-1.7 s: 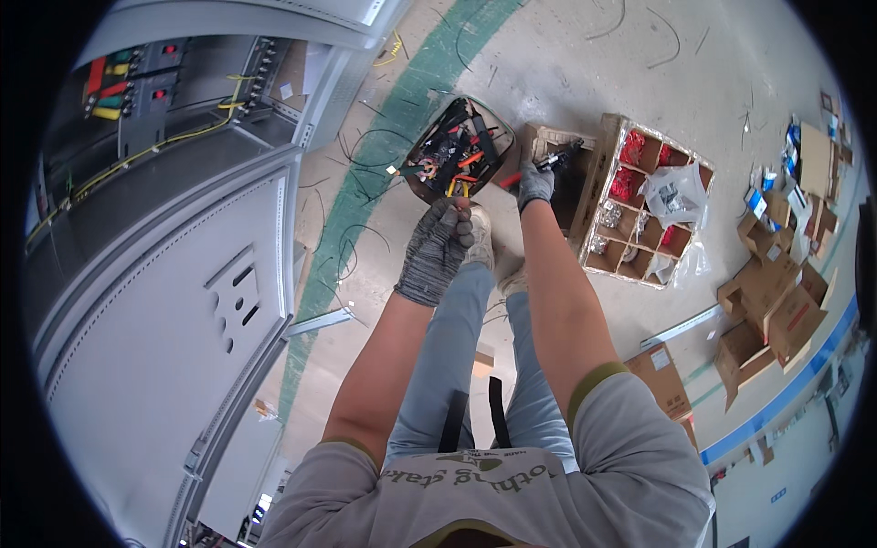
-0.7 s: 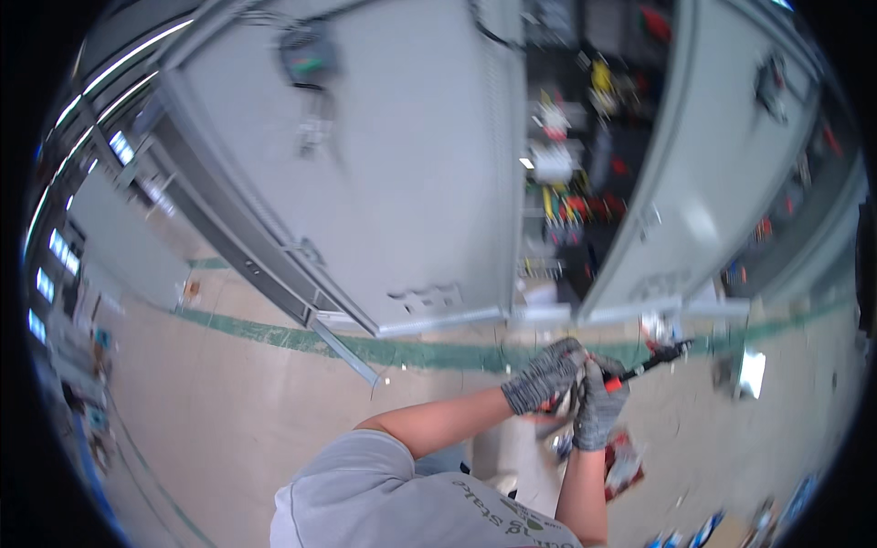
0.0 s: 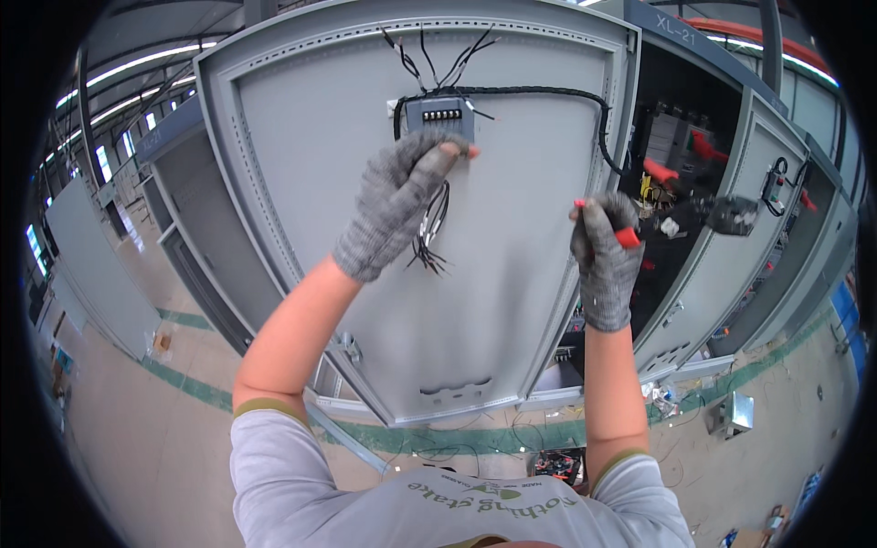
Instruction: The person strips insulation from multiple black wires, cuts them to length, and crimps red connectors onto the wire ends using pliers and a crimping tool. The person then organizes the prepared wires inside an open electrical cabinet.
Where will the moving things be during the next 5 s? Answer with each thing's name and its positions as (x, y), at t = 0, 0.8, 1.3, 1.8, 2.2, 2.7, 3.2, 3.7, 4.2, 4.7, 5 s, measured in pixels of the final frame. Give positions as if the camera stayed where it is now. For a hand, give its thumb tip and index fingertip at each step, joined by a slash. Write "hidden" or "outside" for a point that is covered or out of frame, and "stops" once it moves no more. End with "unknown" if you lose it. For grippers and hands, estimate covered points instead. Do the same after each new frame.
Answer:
black crimping tool with red handles: (685, 215) (623, 96) (613, 83) (575, 212) (524, 384) (545, 320) (540, 137) (532, 137) (536, 134) (561, 184) (497, 399)
red fork connector: (580, 204) (530, 104) (527, 104) (527, 100) (520, 96) (520, 99) (503, 99) (502, 100) (503, 98) (500, 95) (477, 95)
short black wire: (482, 114) (515, 106) hidden hidden hidden hidden hidden hidden hidden hidden hidden
left hand: (458, 149)/(468, 150) (505, 111)/(503, 102) (514, 112)/(513, 101) (519, 104)/(511, 100) (509, 104)/(504, 97) (510, 103)/(507, 101) (493, 103)/(496, 97) (489, 105)/(496, 97) (492, 103)/(497, 95) (492, 100)/(497, 99) (458, 102)/(466, 95)
right hand: (592, 204)/(587, 208) (541, 105)/(537, 107) (536, 104)/(531, 107) (566, 245)/(579, 246) (534, 421)/(524, 399) (535, 370)/(524, 319) (548, 188)/(572, 124) (547, 183)/(561, 120) (558, 175)/(565, 135) (558, 236)/(564, 192) (494, 415)/(490, 409)

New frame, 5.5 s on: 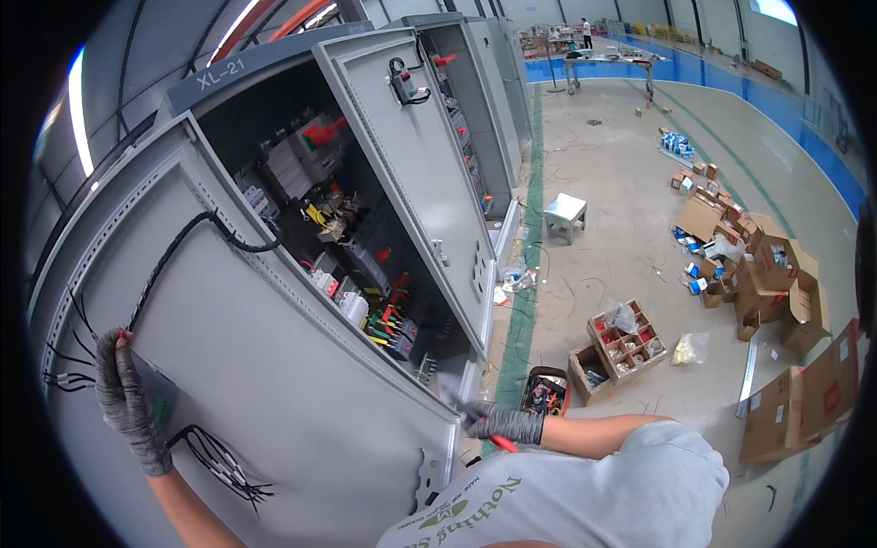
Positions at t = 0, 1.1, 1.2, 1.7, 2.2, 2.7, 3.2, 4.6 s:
black crimping tool with red handles: (474, 418) (206, 290) (210, 294) (239, 306) (393, 453) (286, 347) (183, 295) (193, 299)
red fork connector: (125, 334) (134, 316) (133, 316) (127, 320) (118, 316) (125, 317) (117, 318) (130, 309)
left hand: (122, 353)/(115, 331) (139, 323)/(144, 316) (138, 326)/(142, 316) (131, 329)/(137, 319) (124, 322)/(128, 311) (130, 325)/(136, 316) (124, 325)/(125, 313) (125, 328)/(124, 312)
right hand: (467, 437)/(456, 416) (240, 306)/(208, 273) (235, 318)/(224, 298) (245, 354)/(240, 358) (437, 482)/(427, 486) (331, 388)/(302, 365) (243, 314)/(207, 246) (233, 308)/(207, 271)

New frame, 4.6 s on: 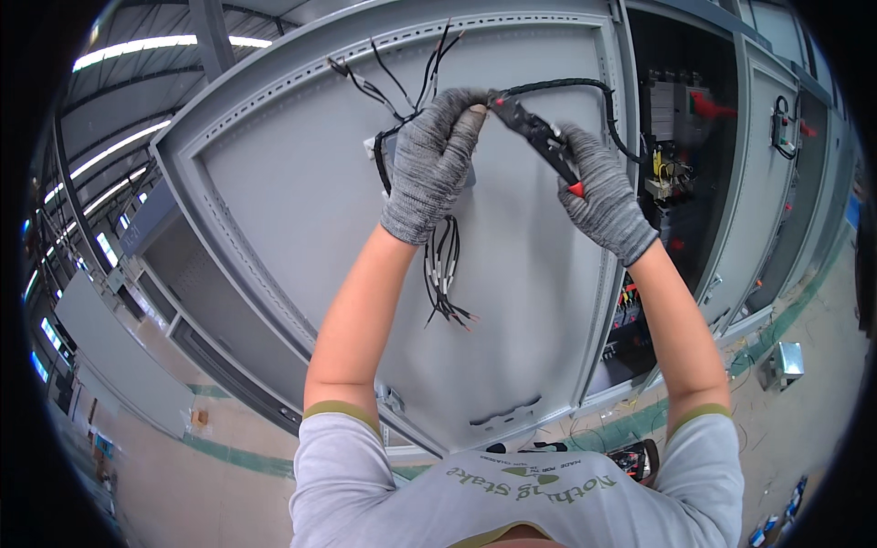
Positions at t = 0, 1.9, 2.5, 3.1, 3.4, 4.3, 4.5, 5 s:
black crimping tool with red handles: (543, 140) (667, 272) (692, 137) outside outside outside outside (606, 388)
red fork connector: (497, 100) hidden (497, 118) stops
red fork connector: hidden (611, 337) (623, 197) (493, 41) (498, 45) (484, 53) (484, 55) (479, 50)
black wire with stripped end: (449, 45) (449, 45) (449, 45) (464, 49) (475, 57) (472, 58) (473, 59) (467, 55)
left hand: (480, 109)/(483, 96) (599, 336)/(603, 326) (531, 188)/(536, 166) (465, 61)/(451, 52) (475, 64)/(464, 61) (475, 64)/(468, 54) stops
right hand: (572, 176)/(574, 131) (629, 332)/(620, 325) (626, 181)/(621, 183) (501, 33)/(501, 34) (502, 36)/(502, 41) (491, 43)/(492, 48) (496, 48)/(499, 51) (622, 409)/(615, 391)

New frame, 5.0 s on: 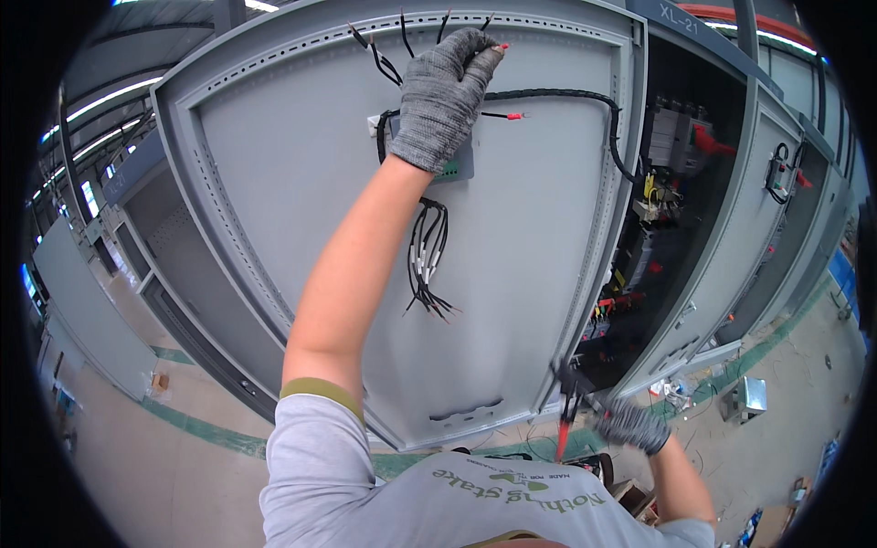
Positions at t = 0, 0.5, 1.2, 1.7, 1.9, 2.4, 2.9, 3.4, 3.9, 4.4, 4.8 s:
black crimping tool with red handles: (573, 397) (599, 367) (529, 83) (527, 89) (531, 90) (638, 159) (608, 314) (617, 305) (623, 285) (659, 127) (630, 132)
handful of red connectors: hidden hidden hidden hidden hidden (483, 256) (550, 331) (551, 335) (561, 319) (494, 152) hidden
red fork connector: (500, 48) (494, 46) (486, 40) (481, 38) (491, 43) hidden hidden hidden (496, 32) stops
black wire with stripped end: (489, 51) (480, 51) (472, 46) stops
left hand: (498, 55)/(492, 54) (489, 56)/(489, 54) (477, 56)/(479, 51) (480, 56)/(481, 50) (481, 56)/(484, 52) (460, 199)/(522, 190) (521, 304)/(557, 284) (538, 305)/(560, 296) (592, 312)/(590, 309) (551, 143)/(557, 137) (539, 107)/(550, 122)
right hand: (587, 419)/(582, 401) (587, 409)/(582, 378) (565, 134)/(571, 68) (554, 129)/(550, 95) (554, 129)/(549, 96) (617, 181)/(613, 180) (571, 341)/(578, 326) (588, 336)/(592, 329) (595, 321)/(589, 314) (593, 172)/(589, 175) (563, 124)/(556, 123)

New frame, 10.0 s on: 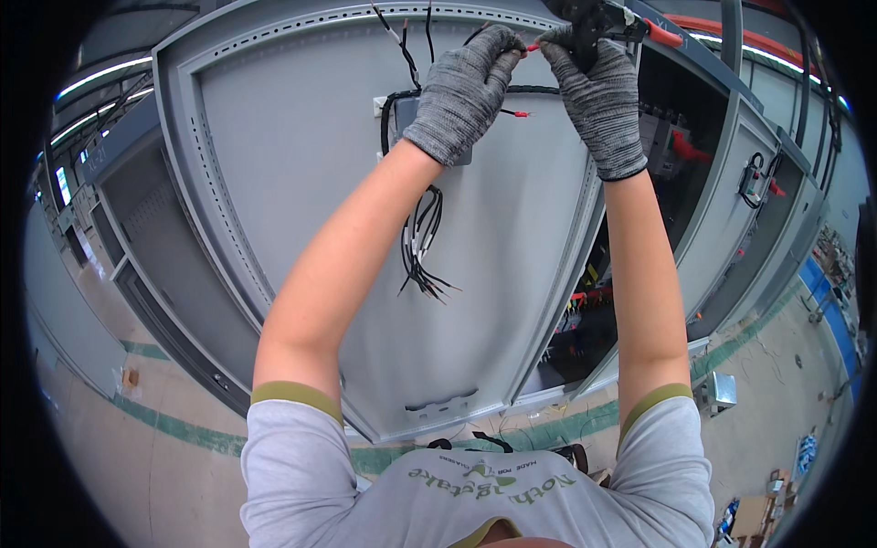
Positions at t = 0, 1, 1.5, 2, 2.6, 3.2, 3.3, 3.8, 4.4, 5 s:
black crimping tool with red handles: (600, 25) (590, 25) (583, 37) (606, 190) (543, 413) (583, 107) (565, 92) (556, 84) (556, 85) (626, 89)
red fork connector: (533, 48) (533, 53) (527, 56) (529, 51) (522, 48) (514, 50) (516, 49) (515, 48) (509, 44) hidden
left hand: (517, 55)/(514, 49) (519, 57)/(513, 49) (520, 58)/(516, 53) (525, 55)/(516, 48) (518, 56)/(515, 55) (507, 59)/(509, 55) (508, 60)/(511, 54) (505, 63)/(506, 52) (510, 55)/(512, 51) (482, 78)/(496, 69)
right hand: (542, 49)/(547, 38) (556, 50)/(553, 40) (550, 57)/(559, 48) (581, 214)/(579, 220) (545, 436)/(534, 420) (600, 171)/(617, 107) (593, 151)/(608, 86) (587, 137)/(597, 74) (579, 119)/(581, 86) (631, 120)/(637, 104)

